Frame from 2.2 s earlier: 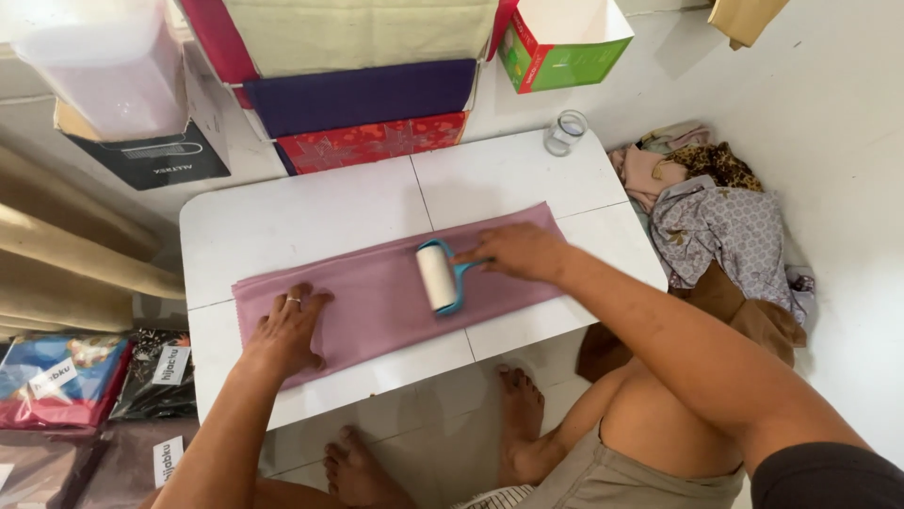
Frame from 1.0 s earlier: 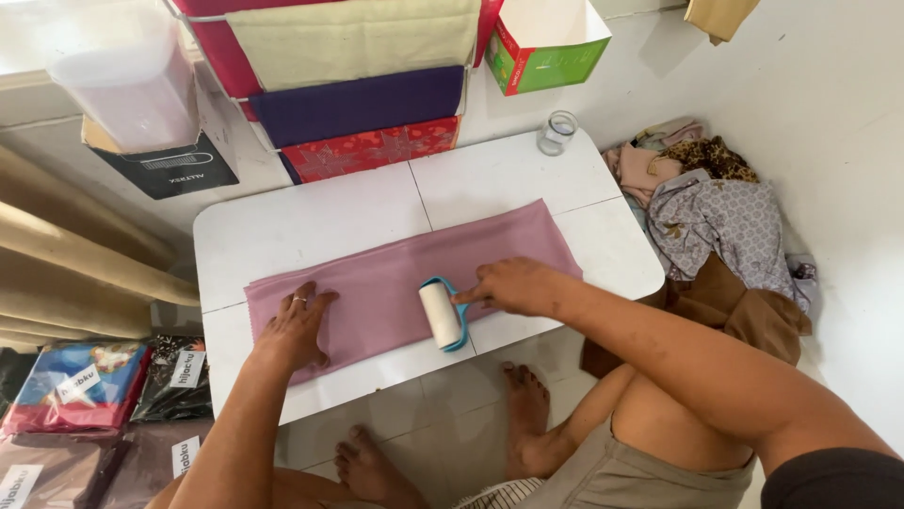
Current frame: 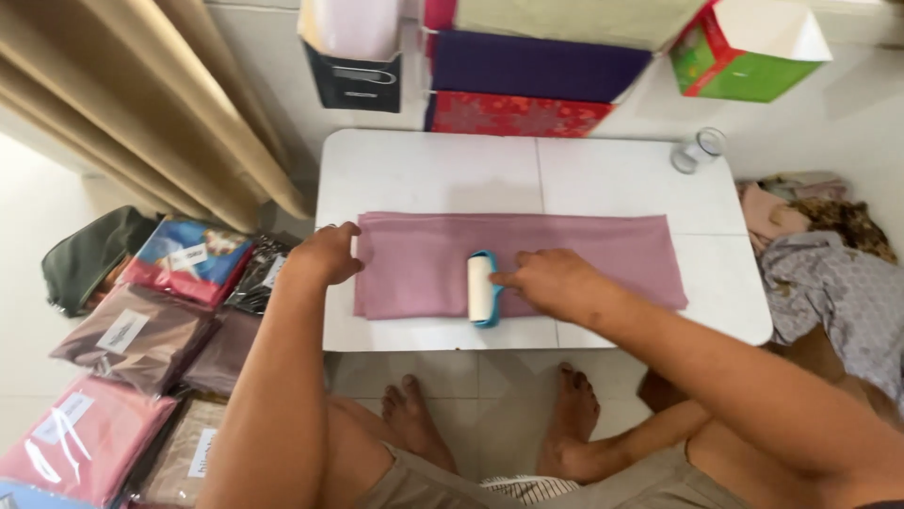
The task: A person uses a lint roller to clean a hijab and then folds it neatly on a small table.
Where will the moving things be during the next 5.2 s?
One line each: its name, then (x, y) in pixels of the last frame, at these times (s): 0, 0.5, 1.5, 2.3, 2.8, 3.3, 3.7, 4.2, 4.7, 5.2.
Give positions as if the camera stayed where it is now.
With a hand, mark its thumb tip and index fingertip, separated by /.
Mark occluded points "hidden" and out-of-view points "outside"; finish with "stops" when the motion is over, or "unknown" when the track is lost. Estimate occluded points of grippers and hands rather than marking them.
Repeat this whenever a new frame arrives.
blue lint roller with white roll: (484, 287) (416, 289) (404, 232) (450, 237) (658, 243) (741, 90) (752, 40) (771, 58) stops
mauve pink hijab: (516, 264) (516, 264) (516, 264) (516, 264) (516, 264) (516, 264) (516, 264) (516, 264) (517, 272) (536, 253)
left hand: (358, 268)/(355, 235) (364, 254)/(365, 226) (360, 246)/(368, 214) (382, 257)/(382, 228) (395, 269)/(387, 225) (391, 239)/(392, 205) (386, 231)/(404, 197) (397, 239)/(403, 214) (397, 239)/(401, 221) (391, 217)/(397, 205)
right hand: (517, 292)/(495, 284) (438, 289)/(414, 289) (432, 233)/(414, 226) (492, 245)/(469, 230) (704, 242)/(675, 232) (805, 126)/(803, 85) (786, 58)/(800, 33) (643, 130)/(652, 126) (619, 242)/(603, 195) (665, 238)/(658, 220)

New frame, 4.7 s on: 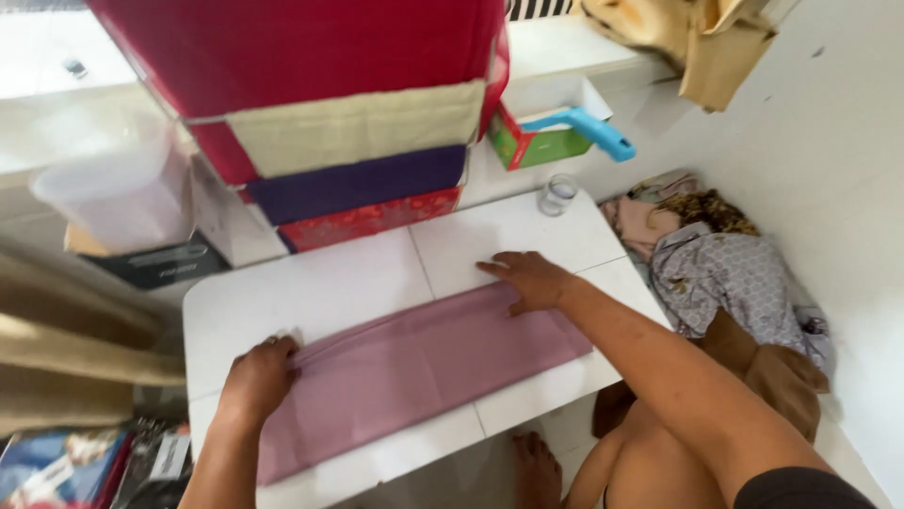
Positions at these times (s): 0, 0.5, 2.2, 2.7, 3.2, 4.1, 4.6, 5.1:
blue lint roller with white roll: (572, 123) (572, 123) (555, 124) (508, 109) (428, 328) (497, 257) stops
left hand: (291, 375)/(292, 353) (259, 372)/(264, 356) unknown
right hand: (508, 309)/(480, 268) (547, 293)/(537, 276) (558, 134)/(599, 97) (563, 173)/(562, 126) (457, 323)/(442, 312) (531, 288)/(523, 259) (478, 324)/(481, 316) (481, 300)/(480, 297)

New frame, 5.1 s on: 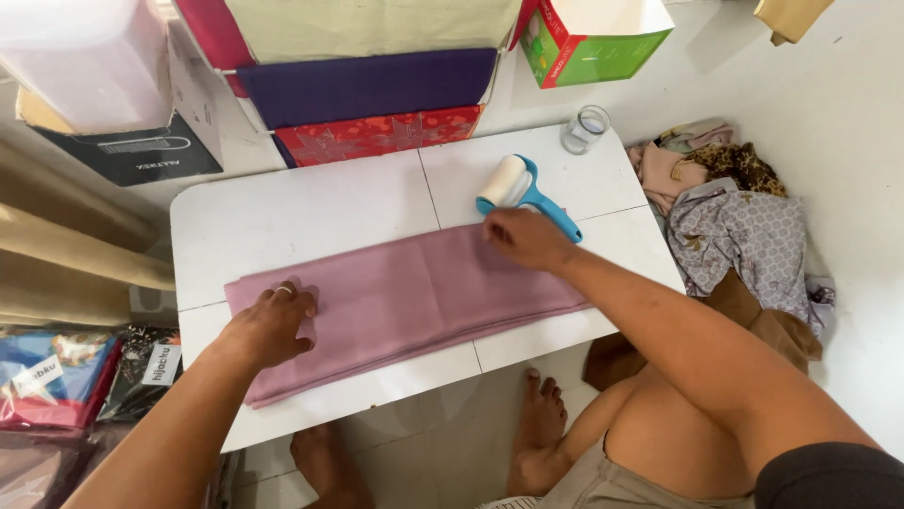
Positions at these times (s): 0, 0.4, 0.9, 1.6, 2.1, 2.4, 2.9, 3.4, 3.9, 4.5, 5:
blue lint roller with white roll: (517, 189) (517, 189) (449, 239) (520, 250) (566, 269) (544, 224) (554, 259) (540, 243) (532, 286) (428, 310) (324, 332)
left hand: (308, 346)/(308, 313) (305, 346)/(307, 312) (287, 363)/(294, 303) (277, 376)/(293, 302) (285, 361)/(291, 299) (285, 366)/(293, 306) (291, 363)/(295, 306) (284, 366)/(287, 319) (277, 384)/(283, 336) (239, 332)/(247, 314) (233, 314)/(245, 292)
right hand: (495, 233)/(494, 229) (552, 196)/(562, 158) (498, 245)/(480, 223) (569, 246)/(546, 235) (592, 262)/(591, 252) (579, 232)/(579, 230) (582, 247)/(585, 246) (558, 257)/(553, 247) (577, 293)/(550, 281) (456, 318)/(435, 313) (325, 342)/(318, 342)

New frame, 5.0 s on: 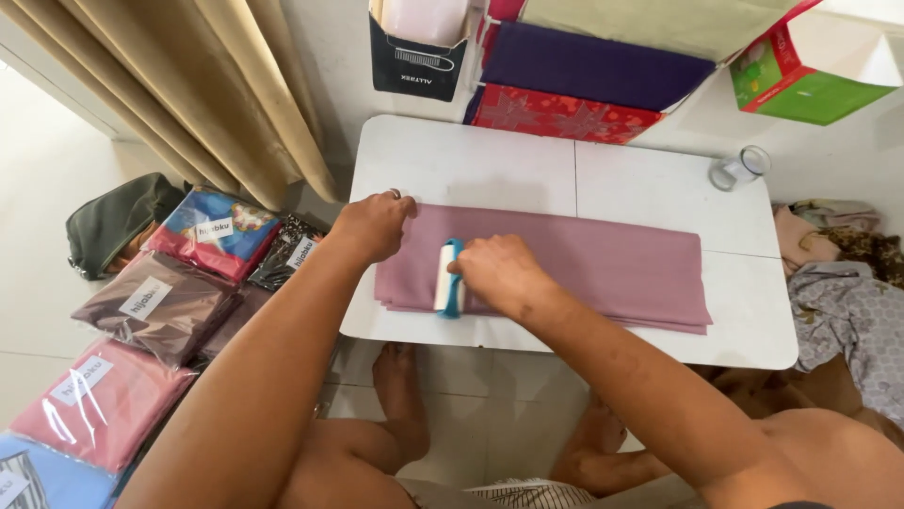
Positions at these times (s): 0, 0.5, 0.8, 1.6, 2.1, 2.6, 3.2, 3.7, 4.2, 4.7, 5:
blue lint roller with white roll: (451, 277) (531, 234) (451, 222) (603, 245) (720, 258) (852, 50) (857, 81) stops
mauve pink hijab: (547, 267) (547, 267) (547, 267) (547, 267) (547, 267) (547, 267) (547, 267) (545, 271) (643, 286) (571, 285) (555, 281)
left hand: (393, 233)/(407, 218) (379, 239)/(394, 214) (368, 247)/(378, 215) (399, 271)/(406, 245) (395, 263)/(400, 235) (413, 236)/(430, 226) (457, 262)/(428, 217) (518, 257)/(504, 221) (666, 259)/(621, 223) (528, 219)/(509, 226) (502, 235)/(487, 235)
right hand: (464, 282)/(456, 279) (560, 239)/(544, 227) (482, 226)/(467, 218) (648, 250)/(627, 243) (764, 257)/(738, 242) (876, 71)/(884, 51) (714, 239)/(737, 252) (688, 253)/(686, 266) (800, 234)/(799, 228) (545, 244)/(555, 215) (598, 230)/(609, 211)

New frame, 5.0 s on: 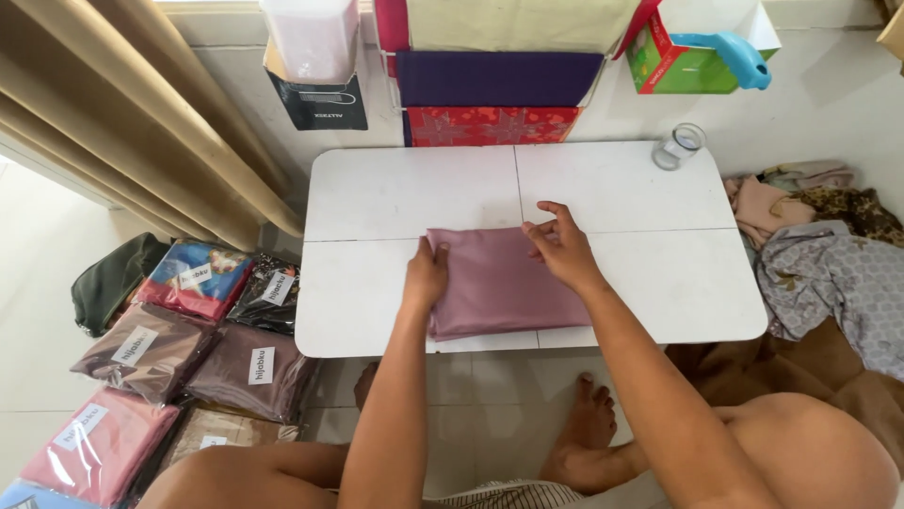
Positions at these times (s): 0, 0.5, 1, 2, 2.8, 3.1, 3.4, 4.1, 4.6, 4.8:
blue lint roller with white roll: (720, 49) (720, 49) (720, 49) (568, 232) (551, 218) (567, 256) (572, 272) (519, 281) (576, 275) (482, 313)
left hand: (447, 245)/(437, 247) (419, 264)/(400, 236) (514, 300)/(480, 248) (468, 308)/(457, 249) (468, 332)/(446, 266) (467, 333)/(445, 267) (466, 332)/(444, 266) (467, 338)/(451, 266) stops
right hand: (524, 227)/(537, 208) (525, 259)/(530, 233) (518, 267)/(524, 220) (610, 245)/(606, 220) (582, 243)/(575, 224) (596, 258)/(591, 242) (601, 259)/(595, 250) (565, 277)/(550, 262) (618, 267)/(590, 264) (533, 308)/(508, 303)

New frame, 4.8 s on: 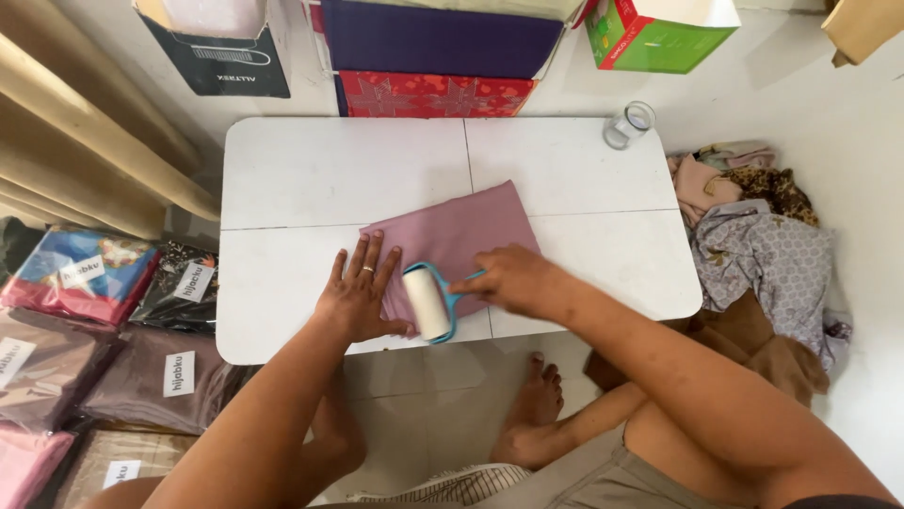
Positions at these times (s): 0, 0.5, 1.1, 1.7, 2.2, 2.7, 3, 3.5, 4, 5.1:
blue lint roller with white roll: (431, 301) (397, 309) (420, 271) (386, 214) (390, 248) (519, 189) (488, 203) (633, 52) (684, 2) (685, 26)
mauve pink hijab: (452, 256) (452, 256) (452, 256) (452, 256) (452, 256) (452, 256) (452, 256) (452, 256) (452, 256) (461, 182)
left hand: (413, 331)/(397, 252) (367, 313)/(369, 257) (322, 258)/(324, 231) (336, 247)/(340, 222) (367, 237)/(374, 215) (376, 266)/(383, 230) (377, 267)/(384, 231) (393, 242)/(387, 231) (394, 236)/(400, 189) (380, 219)/(393, 187)
right hand: (484, 295)/(458, 290) (434, 311)/(420, 305) (434, 291)/(434, 279) (427, 213)/(406, 201) (426, 233)/(408, 234) (557, 180)/(532, 175) (533, 194)/(509, 190) (681, 93)/(671, 59) (688, 12)/outside (553, 203)/(549, 181)

